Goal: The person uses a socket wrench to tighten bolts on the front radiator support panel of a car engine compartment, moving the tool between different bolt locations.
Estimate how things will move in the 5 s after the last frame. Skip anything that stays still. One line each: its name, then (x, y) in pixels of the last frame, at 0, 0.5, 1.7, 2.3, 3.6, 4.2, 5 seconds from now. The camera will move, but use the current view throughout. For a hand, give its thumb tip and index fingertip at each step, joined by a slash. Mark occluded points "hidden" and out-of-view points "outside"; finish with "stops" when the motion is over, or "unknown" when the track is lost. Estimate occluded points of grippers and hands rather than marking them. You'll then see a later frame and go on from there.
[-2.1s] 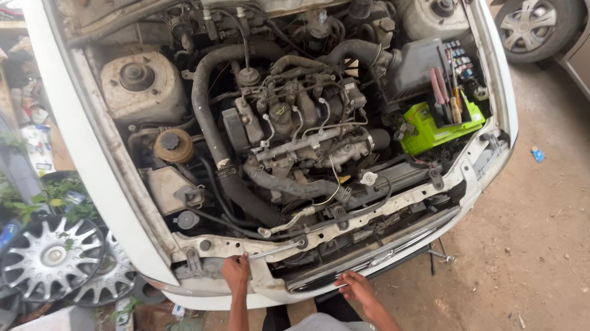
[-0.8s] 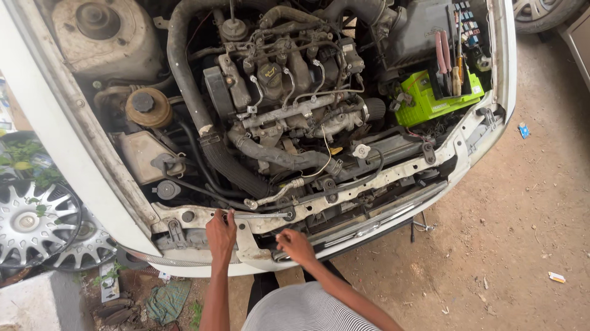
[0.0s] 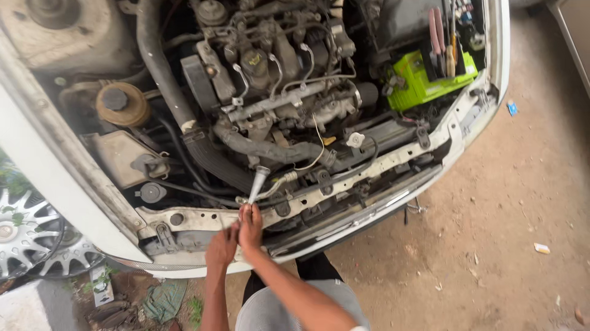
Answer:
silver L-shaped socket wrench: (255, 189) (304, 213) (296, 213) (297, 195) (301, 207) stops
left hand: (237, 226)/(236, 230) (256, 235)/(258, 233) (233, 277)/(239, 277) (247, 282)/(253, 282) (251, 284)/(257, 283) (251, 275)/(259, 275) (252, 271)/(260, 272)
right hand: (249, 204)/(241, 212) (320, 217)/(322, 221) (308, 216)/(317, 223) (314, 197)/(317, 197) (313, 206)/(316, 208) (309, 210)/(313, 212) (312, 212)/(317, 214)

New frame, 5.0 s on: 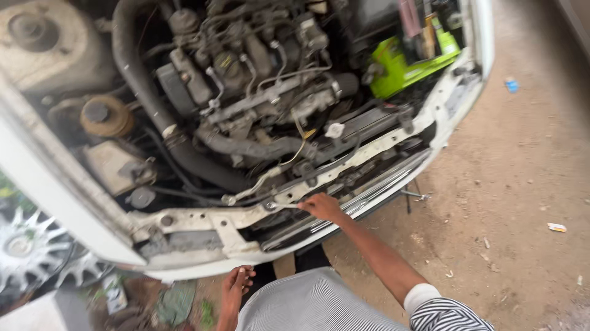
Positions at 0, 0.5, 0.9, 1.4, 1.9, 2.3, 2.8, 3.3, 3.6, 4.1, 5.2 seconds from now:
silver L-shaped socket wrench: (289, 206) (254, 230) (286, 232) (256, 219) (247, 215) (251, 222) (252, 225) (247, 231) (217, 273) (229, 245) (205, 220)
left hand: (243, 267)/(252, 268) (247, 260)/(255, 259) (232, 269)/(240, 268) (216, 291)/(224, 287) (216, 310)/(225, 306) (201, 309)/(210, 305) (192, 300)/(200, 298) (189, 298)/(197, 294) (188, 296)/(197, 292) (187, 282)/(197, 281) (145, 292)/(156, 289)
right hand: (299, 206)/(305, 209) (270, 232)/(285, 242) (297, 239)/(307, 249) (267, 222)/(276, 222) (257, 217)/(265, 217) (259, 225)/(271, 237) (260, 233)/(266, 247) (245, 248)/(252, 261) (235, 274)/(243, 279) (245, 255)/(249, 259) (217, 227)/(224, 234)

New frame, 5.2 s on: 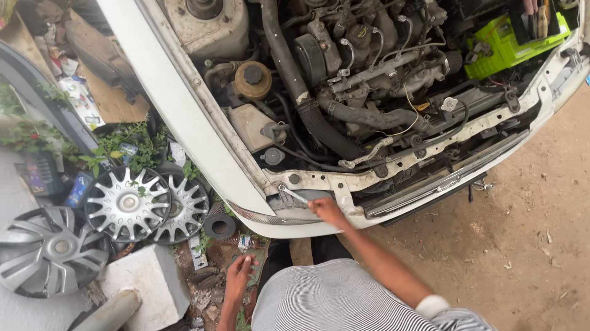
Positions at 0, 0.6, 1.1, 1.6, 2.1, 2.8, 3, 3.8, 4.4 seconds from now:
silver L-shaped socket wrench: (297, 197) (292, 206) (280, 214) (283, 213) (298, 196) (287, 178) (279, 176) (280, 140) (271, 145)
left hand: (248, 257)/(255, 257) (276, 254)/(284, 254) (253, 251)/(253, 247) (282, 238)/(282, 234) (261, 254)/(265, 251) (271, 265)/(276, 262) (272, 267)/(277, 264) (278, 261)/(280, 259) (256, 264)/(260, 259)
right hand: (309, 203)/(313, 211) (303, 214)/(306, 223) (284, 228)/(278, 241) (287, 226)/(287, 242) (310, 196)/(322, 202) (293, 170)/(300, 153) (284, 165)/(292, 148) (274, 138)/(279, 136) (266, 149)/(279, 132)

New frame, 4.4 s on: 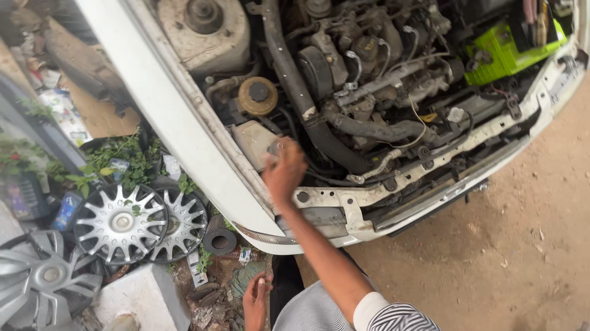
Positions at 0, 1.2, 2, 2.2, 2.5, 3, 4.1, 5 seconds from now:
silver L-shaped socket wrench: (274, 154) (233, 184) (226, 193) (264, 206) (253, 217) (285, 235) (298, 181) (298, 231)
left hand: (262, 277)/(265, 270) (278, 272)/(281, 268) (271, 280)/(274, 275) (271, 277)/(273, 274) (241, 268)/(248, 264) (266, 266)/(275, 263) (268, 269)/(274, 266) (273, 277)/(278, 274)
right hand: (268, 158)/(282, 140) (233, 189)/(223, 179) (220, 195)/(218, 181) (217, 205)/(216, 194) (222, 227)/(216, 222) (279, 282)/(274, 272) (305, 143)/(305, 145) (311, 275)/(304, 274)

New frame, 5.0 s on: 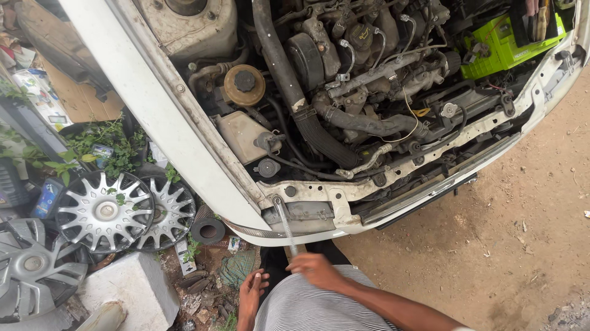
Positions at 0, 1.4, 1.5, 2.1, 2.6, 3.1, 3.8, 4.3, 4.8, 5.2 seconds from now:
silver L-shaped socket wrench: (286, 227) (306, 190) (293, 173) (272, 225) (291, 172) (252, 223) (271, 171) (254, 219) (307, 215) (251, 181)
right hand: (297, 271)/(290, 270) (325, 177)/(326, 172) (299, 151)/(303, 142) (258, 279)/(259, 273) (300, 145)/(296, 145) (219, 255)/(229, 250) (268, 145)/(264, 141) (220, 260)/(222, 245) (327, 233)/(331, 226) (238, 163)/(233, 154)

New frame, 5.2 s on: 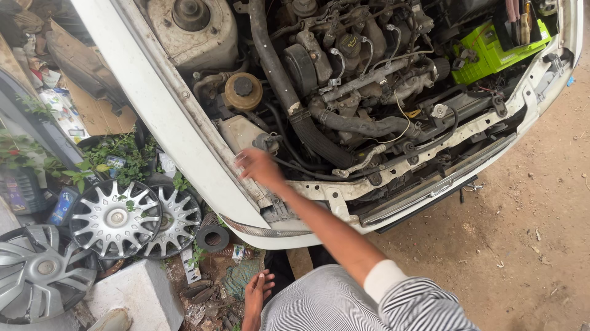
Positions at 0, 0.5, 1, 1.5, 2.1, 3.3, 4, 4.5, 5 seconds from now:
silver L-shaped socket wrench: (255, 183) (278, 227) (303, 209) (284, 174) (271, 174) (254, 220) (298, 205) (256, 187) hidden
left hand: (261, 273)/(268, 271) (261, 276)/(267, 274) (263, 272)/(269, 270) (266, 265)/(270, 262) (278, 204)/(273, 206) (270, 267)/(274, 266) (258, 227)/(259, 221) (271, 250)/(274, 247) (263, 238)/(267, 233)
right hand: (243, 166)/(238, 158) (281, 274)/(280, 269) (327, 223)/(324, 217) (288, 152)/(285, 144) (262, 153)/(258, 144) (225, 253)/(232, 252) (308, 202)/(307, 207) (250, 182)/(246, 177) (213, 190)/(223, 183)

